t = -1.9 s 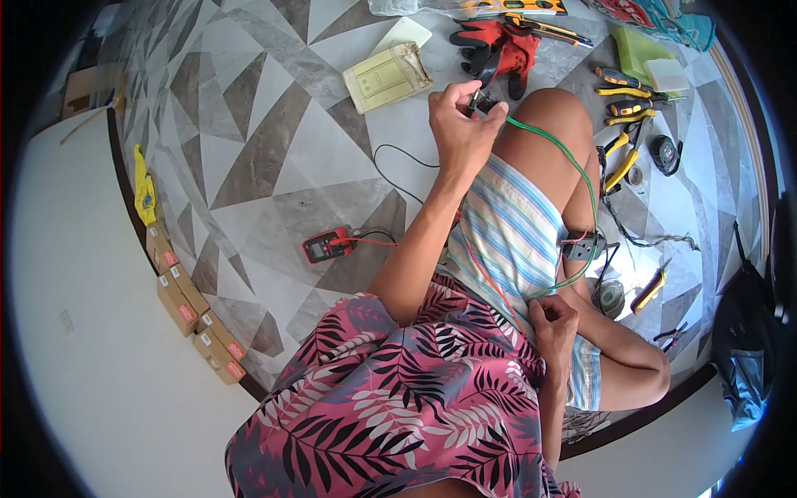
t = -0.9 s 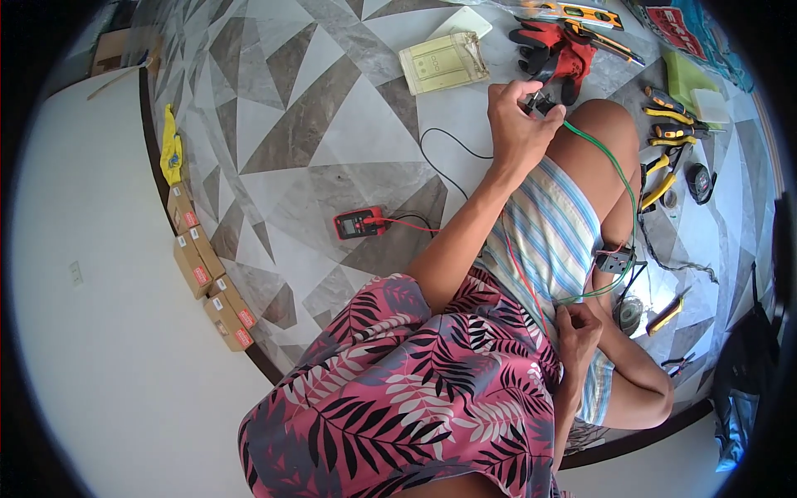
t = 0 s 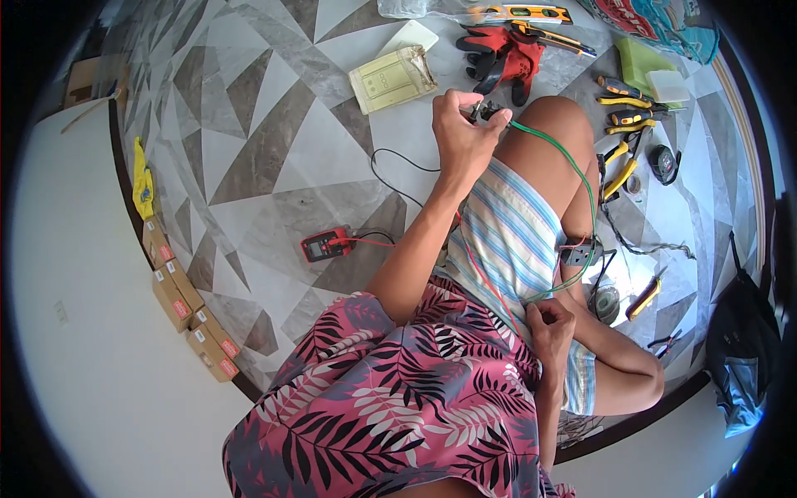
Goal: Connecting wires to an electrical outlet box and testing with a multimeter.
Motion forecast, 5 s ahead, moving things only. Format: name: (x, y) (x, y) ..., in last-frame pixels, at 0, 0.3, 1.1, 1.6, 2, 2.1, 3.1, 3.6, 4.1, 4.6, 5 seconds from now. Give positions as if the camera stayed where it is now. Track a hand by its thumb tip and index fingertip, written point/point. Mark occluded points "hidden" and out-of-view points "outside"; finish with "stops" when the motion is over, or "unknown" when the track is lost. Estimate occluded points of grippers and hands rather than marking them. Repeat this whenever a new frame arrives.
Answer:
black plug with green wires: (489, 111) (488, 110) (479, 114) (477, 110) (475, 113) (476, 114) (476, 114) (472, 117) stops
black multimeter probe: (473, 115) (473, 110) (463, 108) (461, 102) (447, 102) (449, 103) (439, 107) stops
left hand: (508, 117)/(477, 102) (506, 110)/(473, 95) (498, 120)/(470, 100) (494, 119)/(466, 95) (484, 122)/(455, 96) (485, 123)/(456, 97) (470, 111)/(446, 93) (467, 114)/(437, 101) (467, 110)/(445, 106) (466, 114)/(450, 99) (462, 109)/(449, 99)

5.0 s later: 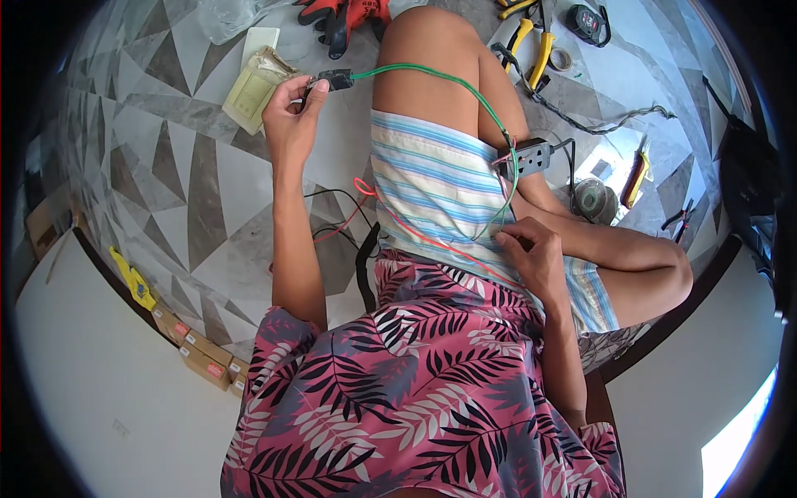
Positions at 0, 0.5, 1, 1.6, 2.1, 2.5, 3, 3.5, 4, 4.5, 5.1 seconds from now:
black plug with green wires: (336, 80) (337, 82) (335, 85) (344, 82) (346, 82) (354, 85) (365, 78) (365, 79) (361, 85) (356, 95) (348, 91)
black multimeter probe: (305, 97) (304, 99) (304, 102) (320, 92) (312, 104) (314, 116) (320, 121) (327, 122) (344, 125) (338, 139) (324, 139)
red multimeter probe: (526, 245) (513, 257) hidden hidden (556, 264) (493, 182) (391, 84) (389, 80) (379, 100) (402, 116) (454, 158)
left hand: (325, 81)/(313, 78) (327, 82)/(312, 78) (336, 84)/(317, 82) (343, 83)/(322, 76) (335, 86)/(319, 81) (339, 101)/(329, 92) (338, 101)/(330, 95) (344, 93)/(342, 96) (344, 90)/(347, 88) (340, 101)/(345, 98) (324, 102)/(326, 101)
right hand: (503, 237)/(506, 234) (494, 244)/(496, 239) (489, 240)/(493, 238) (502, 237)/(507, 239) (536, 251)/(538, 245) (384, 91)/(370, 53) (364, 92)/(359, 70) (362, 89)/(359, 70) (367, 90)/(361, 76) (369, 101)/(354, 84) (440, 194)/(412, 131)

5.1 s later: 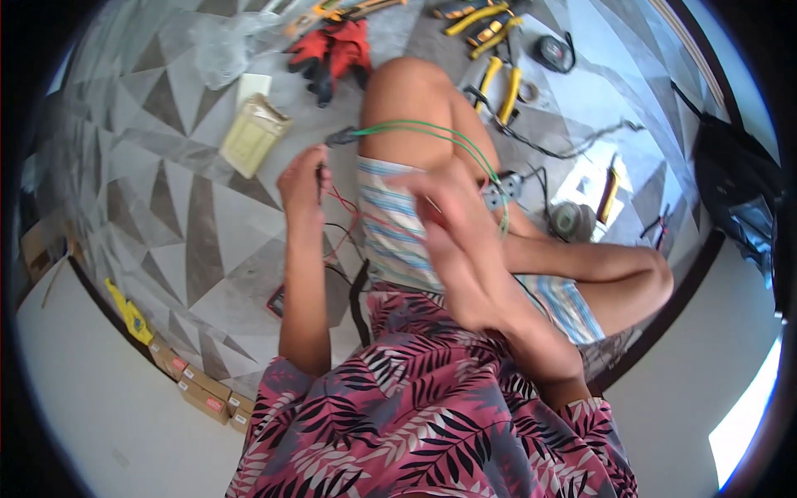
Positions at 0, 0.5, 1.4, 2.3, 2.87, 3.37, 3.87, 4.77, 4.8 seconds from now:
black plug with green wires: (341, 137) (343, 135) (363, 132) (361, 129) (364, 129) (357, 132) (349, 133) stops
red multimeter probe: (433, 204) (508, 290) hidden hidden hidden hidden (504, 279) stops
left hand: (320, 147)/(322, 146) (322, 145)/(322, 146) (344, 141)/(346, 140) (342, 139)/(345, 138) (341, 141)/(341, 140) (338, 142)/(340, 139) (327, 143)/(329, 141) stops
right hand: (423, 235)/(399, 184) (491, 285)/(493, 279) (491, 269)/(498, 273) (493, 269)/(500, 272) (491, 271)/(498, 273) (490, 273)/(497, 274) (485, 274)/(491, 275) (488, 273)/(493, 269) (488, 272)/(493, 268)

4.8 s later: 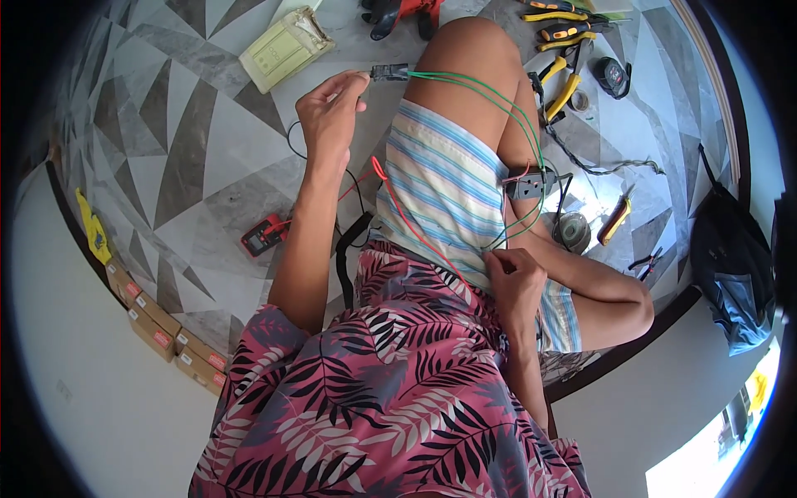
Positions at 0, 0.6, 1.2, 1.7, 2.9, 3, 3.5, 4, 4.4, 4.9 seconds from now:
black plug with green wires: (391, 72) (389, 73) (400, 71) (395, 72) (369, 83) (371, 86) (379, 93) (379, 93) (386, 90) (388, 90)
black multimeter probe: hidden hidden hidden hidden (319, 110) (325, 117) (349, 147) (349, 141) (360, 129) (362, 124)
left hand: (363, 76)/(364, 75) (361, 77)/(360, 73) (374, 76)/(374, 76) (364, 75)/(364, 74) (339, 90)/(335, 84) (330, 85)/(329, 80) (351, 112)/(354, 107) (353, 108)/(356, 107) (364, 100)/(368, 101) (363, 99)/(370, 100)

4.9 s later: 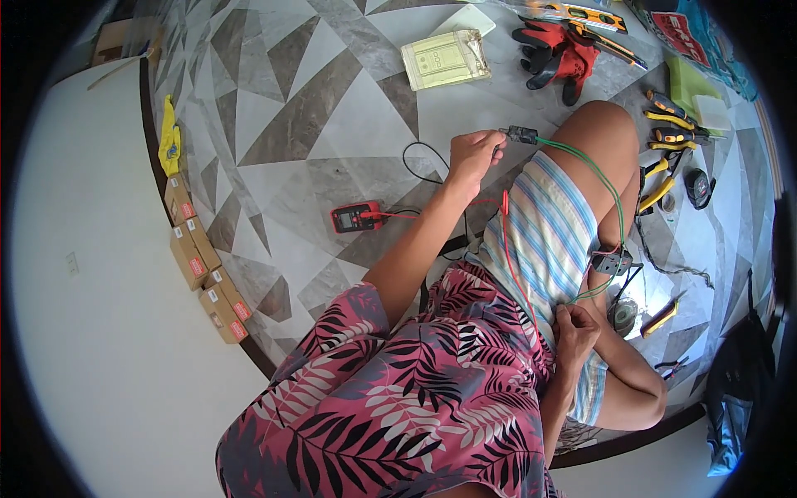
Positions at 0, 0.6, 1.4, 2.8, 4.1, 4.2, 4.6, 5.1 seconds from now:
black plug with green wires: (523, 134) (521, 133) hidden (364, 104) hidden hidden hidden hidden
black multimeter probe: (492, 156) (493, 153) hidden (368, 160) hidden hidden hidden hidden
red multimeter probe: hidden hidden hidden (552, 319) (527, 193) (515, 157) (501, 140) (525, 188)
right hand: (562, 306)/(559, 312) (563, 306)/(558, 312) (562, 306)/(559, 312) (546, 307)/(547, 295) (653, 420)/(667, 403) outside unknown

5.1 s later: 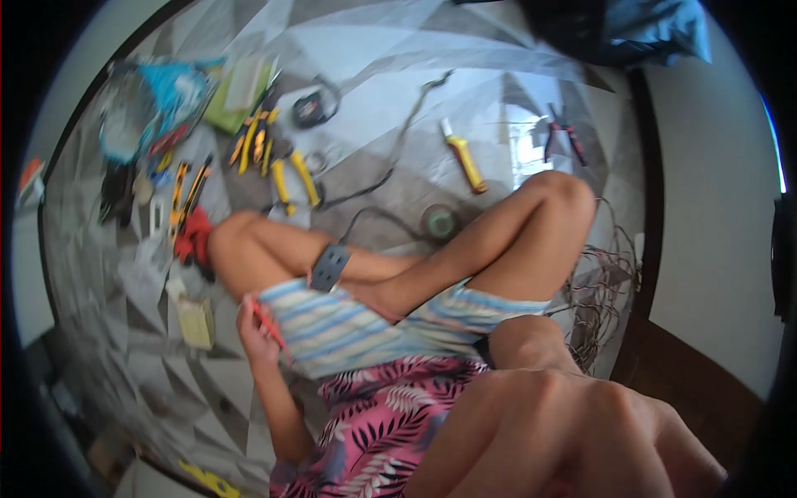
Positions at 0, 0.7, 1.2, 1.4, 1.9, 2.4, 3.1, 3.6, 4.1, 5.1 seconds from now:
black multimeter probe: hidden (255, 333) (256, 335) (255, 338) hidden hidden (297, 305) (302, 297) (298, 306) (272, 294)
red multimeter probe: (269, 325) (290, 320) (293, 324) (291, 323) (257, 339) (296, 303) (383, 280) (374, 288) (365, 287) (342, 306)
left hand: (242, 298)/(254, 296) (270, 301)/(275, 295) (275, 304)/(275, 299) (268, 302)/(276, 295) (273, 331)/(263, 318) (278, 299)/(290, 290) (309, 288)/(304, 283) (312, 282)/(306, 277) (309, 286)/(305, 275) (285, 282)/(283, 274)
right hand: outside outside outside outside (281, 437)/(273, 430) (312, 317)/(306, 304) (372, 283)/(371, 262) (369, 290)/(366, 264) (357, 291)/(347, 270) (347, 296)/(343, 284)

